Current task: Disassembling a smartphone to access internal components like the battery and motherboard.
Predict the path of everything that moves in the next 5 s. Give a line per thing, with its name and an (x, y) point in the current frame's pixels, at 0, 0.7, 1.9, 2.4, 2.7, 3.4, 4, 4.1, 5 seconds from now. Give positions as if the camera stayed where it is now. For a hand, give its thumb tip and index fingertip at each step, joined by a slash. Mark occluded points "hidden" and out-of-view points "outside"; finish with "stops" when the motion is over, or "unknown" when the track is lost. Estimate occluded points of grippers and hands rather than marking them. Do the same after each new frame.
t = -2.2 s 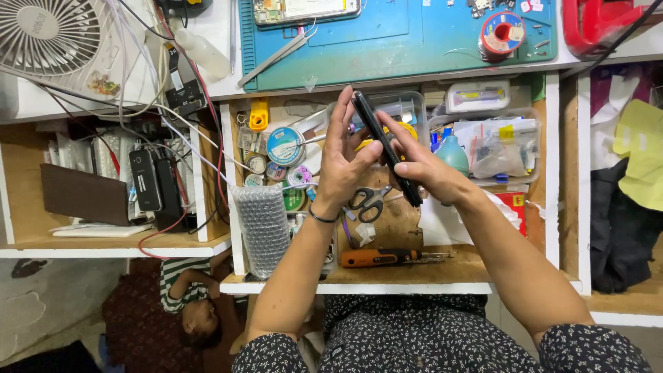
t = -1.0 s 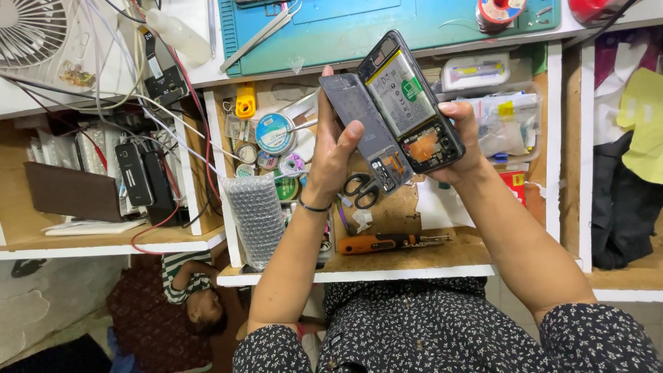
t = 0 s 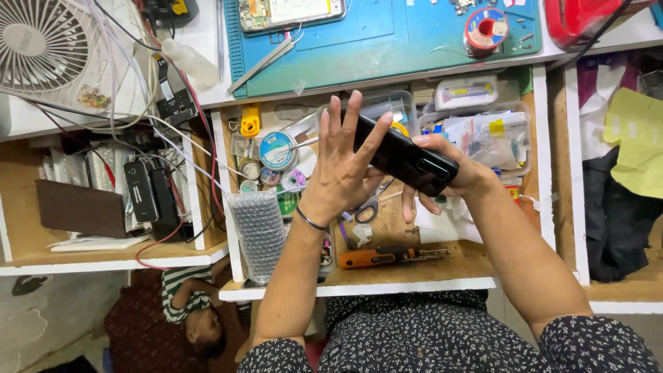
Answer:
black smartphone body: (402, 157) (390, 117) (408, 132) (401, 125) (406, 120) (412, 110) (419, 111) (420, 110) (428, 108)
dark phone back cover: (397, 152) (385, 117) (396, 134) (390, 126) (396, 120) (400, 114) (407, 114) (409, 113) (399, 114)
left hand: (381, 168)/(391, 117) (402, 159)/(377, 114) (408, 185)/(378, 135) (401, 164)/(367, 126) (402, 173)/(376, 120) (402, 167)/(379, 114) (411, 170)/(381, 112) (412, 171)/(382, 111) (409, 169)/(358, 103)
right hand: (423, 141)/(380, 173) (384, 164)/(387, 98) (404, 153)/(390, 103) (401, 139)/(400, 95) (398, 130)/(399, 94) (405, 128)/(405, 90) (416, 132)/(407, 94) (418, 132)/(406, 91) (420, 132)/(414, 100)

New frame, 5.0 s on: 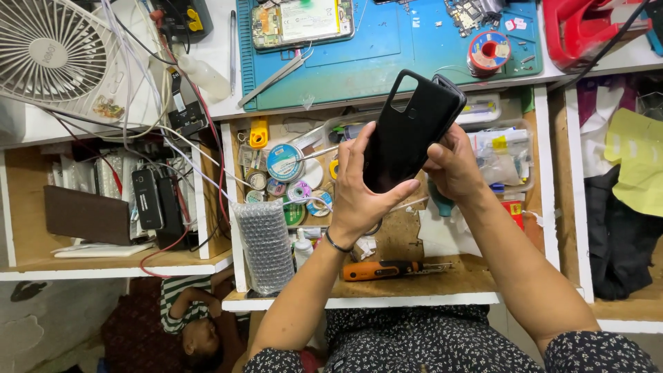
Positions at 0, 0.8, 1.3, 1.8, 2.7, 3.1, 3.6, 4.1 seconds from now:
black smartphone body: (435, 126) (435, 114) (431, 138) (414, 140) (431, 129) (433, 129) (439, 127) (451, 135)
dark phone back cover: (408, 133) (402, 141) (476, 184) (404, 148) (448, 174) (462, 176) (491, 207) (384, 159)
small black camera lens cover: hidden hidden (437, 98) hidden hidden hidden hidden (448, 86)
left hand: (417, 186)/(368, 121) (391, 179)/(383, 153) (437, 231)/(458, 217) (404, 182)/(400, 147) (421, 192)/(429, 161) (423, 195)/(436, 164) (437, 203)/(463, 184) (382, 185)/(373, 151)
right hand: (427, 150)/(421, 118) (427, 141)/(420, 107) (451, 131)/(415, 98) (432, 145)/(414, 113) (431, 138)/(423, 115) (434, 135)/(427, 102) (457, 124)/(419, 118) (489, 119)/(428, 90)

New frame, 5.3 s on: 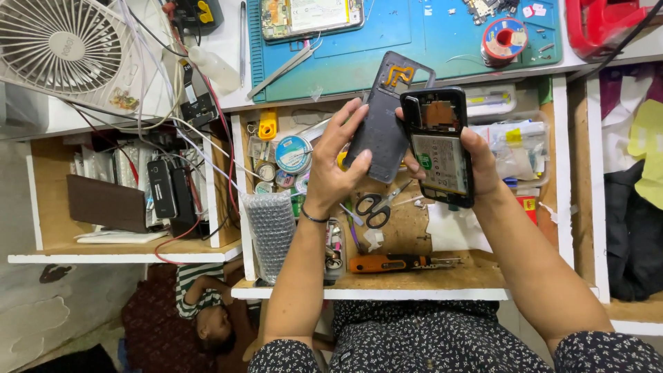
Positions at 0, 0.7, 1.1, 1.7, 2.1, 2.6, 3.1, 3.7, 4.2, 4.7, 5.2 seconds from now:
black smartphone body: (439, 147) (426, 156) (433, 149) (434, 152) (438, 153) (434, 155) (427, 159) (427, 159) (437, 155) (448, 145) (445, 143)
dark phone back cover: (387, 118) (381, 124) (382, 122) (384, 131) (381, 141) (379, 137) (371, 143) (368, 148) (376, 137) (392, 118) (393, 112)
small black camera lens cover: (411, 112) (394, 127) (403, 120) (405, 123) (409, 125) (401, 129) (392, 135) (391, 138) (404, 129) (419, 110) (415, 109)
left hand: (366, 156)/(365, 106) (352, 127)/(345, 121) (349, 125)/(350, 121) (354, 128)/(361, 128) (354, 130)/(365, 131) (352, 125)/(358, 126) (345, 125)/(350, 127) (341, 122)/(347, 122) (290, 118)/(291, 115) (298, 76)/(302, 97) (314, 99)/(287, 52)
right hand: (472, 129)/(413, 107) (446, 145)/(391, 130) (457, 136)/(401, 123) (465, 131)/(405, 122) (467, 136)/(407, 123) (461, 136)/(402, 126) (448, 140)/(389, 138) (448, 136)/(388, 141) (465, 130)/(399, 128) (471, 121)/(410, 112) (461, 121)/(410, 122)

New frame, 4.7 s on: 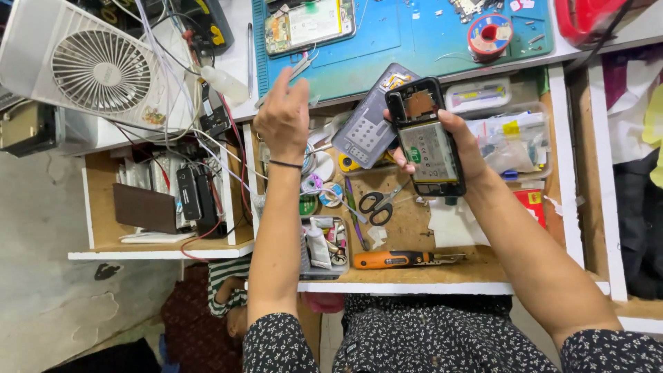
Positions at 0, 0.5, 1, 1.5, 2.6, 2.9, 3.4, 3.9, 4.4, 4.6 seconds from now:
black smartphone body: (426, 138) (426, 137) (411, 153) (434, 130) (400, 152) (404, 151) (409, 141) (436, 127) (437, 126) (444, 120)
dark phone back cover: (375, 116) (378, 111) (362, 93) (376, 59) stops
small black camera lens cover: (396, 107) (395, 106) (377, 124) (406, 96) (372, 124) (370, 128) (339, 113) (354, 66) (362, 63) (365, 61)
left hand: (295, 84)/(299, 103) (304, 103)/(278, 64) (350, 143)/(326, 82) (364, 102)/(342, 21) (388, 137)/(361, 101) (390, 142)/(372, 107) (356, 126)/(330, 97) (366, 77)/(357, 48) (386, 75)/(365, 40) (445, 191)/(431, 146)
right hand: (442, 114)/(390, 109) (438, 114)/(393, 119) (416, 134)/(379, 152) (470, 97)/(393, 101) (429, 124)/(377, 123) (421, 131)/(377, 136) (445, 102)/(371, 125) (475, 92)/(408, 94) (477, 92)/(408, 92) (491, 92)/(419, 83)

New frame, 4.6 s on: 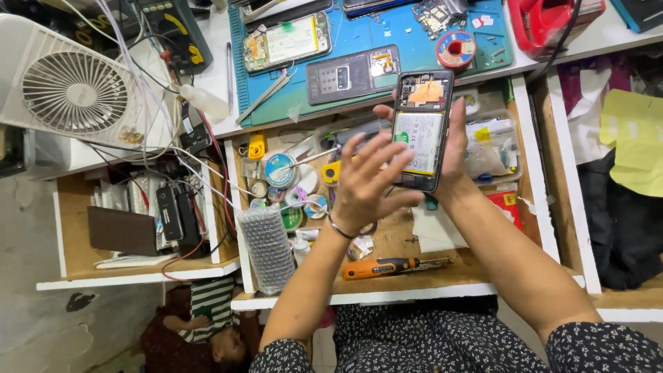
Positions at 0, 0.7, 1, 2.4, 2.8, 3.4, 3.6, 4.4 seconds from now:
black smartphone body: (422, 131) (425, 118) (432, 113) (420, 117) (415, 121) (420, 116) (421, 114) (402, 127)
left hand: (427, 198)/(411, 155) (406, 179)/(403, 161) (403, 178)/(401, 164) (393, 169)/(393, 156) (387, 159)/(388, 156) (400, 176)/(398, 153) (394, 170)/(395, 151) (382, 161)/(383, 156)
right hand: (463, 102)/(395, 96) (448, 117)/(411, 107) (434, 118)/(434, 93) (400, 129)/(452, 72) (389, 137)/(451, 77) (415, 126)/(442, 80) (410, 125)/(449, 78) (386, 142)/(438, 81)

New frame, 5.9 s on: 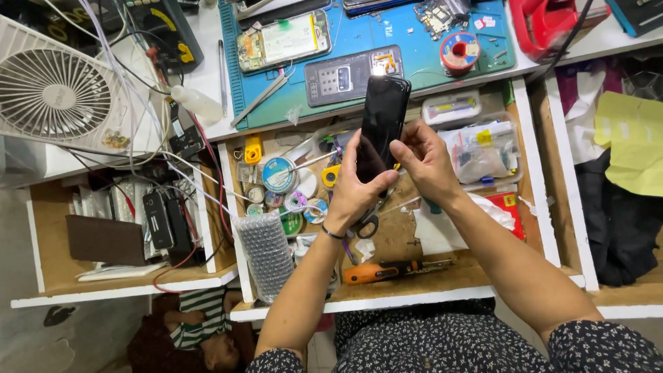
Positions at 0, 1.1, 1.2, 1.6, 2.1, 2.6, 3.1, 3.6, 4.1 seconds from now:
black smartphone body: (381, 131) (388, 141) (388, 140) (399, 140) (403, 146) (368, 141) (361, 139) (361, 139) (372, 133)
left hand: (398, 175)/(360, 126) (397, 174)/(378, 132) (400, 175)/(379, 132) (404, 186)/(374, 132) (408, 193)/(379, 135) (355, 169)/(382, 141) (332, 169)/(388, 141) (347, 172)/(380, 141) (388, 168)/(338, 128)
right hand: (396, 143)/(398, 142) (407, 135)/(405, 141) (410, 134)/(409, 139) (451, 110)/(431, 145) (457, 104)/(434, 130) (476, 104)/(447, 119) (472, 110)/(443, 124) (449, 106)/(444, 140) (373, 165)/(393, 111)

